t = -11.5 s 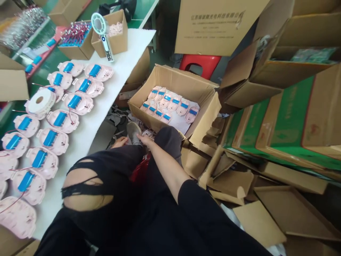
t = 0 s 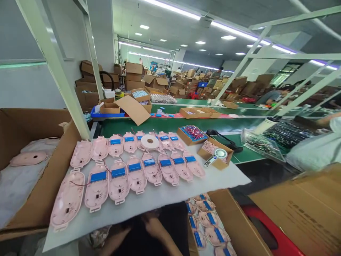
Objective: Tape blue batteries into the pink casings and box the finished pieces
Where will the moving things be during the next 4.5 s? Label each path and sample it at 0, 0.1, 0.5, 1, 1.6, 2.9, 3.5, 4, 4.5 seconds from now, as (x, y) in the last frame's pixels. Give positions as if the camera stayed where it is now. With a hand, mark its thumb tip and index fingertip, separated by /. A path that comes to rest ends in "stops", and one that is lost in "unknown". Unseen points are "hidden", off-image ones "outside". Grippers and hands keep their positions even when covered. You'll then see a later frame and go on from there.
white roll of double-sided tape: (150, 142) (150, 142) (150, 142) (150, 142) (153, 137) (159, 156) stops
right hand: (145, 219)/(139, 216) (144, 215)/(140, 213) (153, 235)/(150, 238) (158, 247)/(151, 244) (165, 227)/(159, 225) (179, 172)/(181, 167) (181, 173)/(180, 173) (181, 173)/(181, 177) (186, 180)/(182, 188)

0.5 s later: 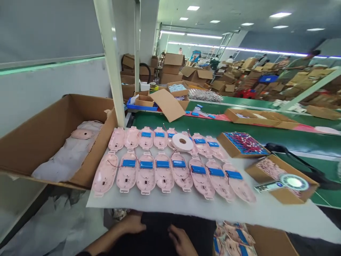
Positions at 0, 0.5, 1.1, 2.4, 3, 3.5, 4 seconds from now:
white roll of double-sided tape: (182, 142) (182, 142) (187, 136) (196, 159) (193, 158) stops
left hand: (144, 230)/(149, 212) (145, 240)/(148, 230) (204, 142)/(193, 141) (206, 179)/(213, 166) (199, 172)/(208, 164) (202, 173)/(210, 165) (206, 178)/(209, 162)
right hand: (170, 233)/(166, 233) (177, 248)/(169, 241) (190, 235)/(182, 229) (232, 188)/(240, 184) (235, 190)/(236, 190) (235, 191)/(235, 196) (242, 202)/(232, 209)

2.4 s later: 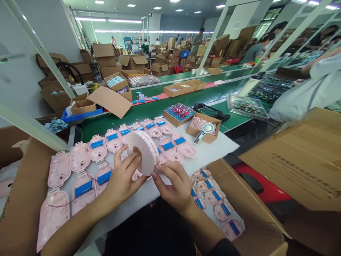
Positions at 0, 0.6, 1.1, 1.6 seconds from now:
left hand: (145, 171)/(144, 158) (137, 168)/(138, 158) (139, 168)/(139, 159) (145, 170)/(141, 155)
right hand: (156, 172)/(155, 169) (158, 173)/(155, 174) (158, 173)/(157, 179) (163, 181)/(162, 189)

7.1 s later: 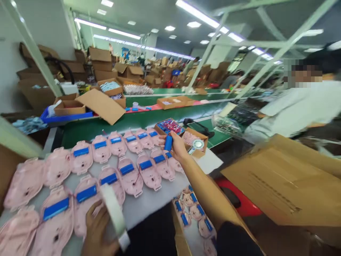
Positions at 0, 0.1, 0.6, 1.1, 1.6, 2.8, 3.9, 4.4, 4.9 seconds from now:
white roll of double-sided tape: hidden (117, 210) (117, 211) (117, 211) (90, 233) (72, 232) hidden hidden (112, 205)
blue battery with wires: (168, 143) (161, 165) (146, 200) (147, 198) (104, 150) (55, 164) (60, 161) stops
blue battery with wires: hidden hidden hidden hidden hidden hidden hidden (171, 120) (153, 178)
right hand: (169, 130)/(167, 135) (158, 148)/(157, 153) (146, 217)/(141, 186) (145, 204)/(151, 185) (99, 155)/(102, 145) (59, 166)/(54, 161) (169, 126)/(169, 128) (176, 115)/(173, 118) (140, 185)/(140, 159)

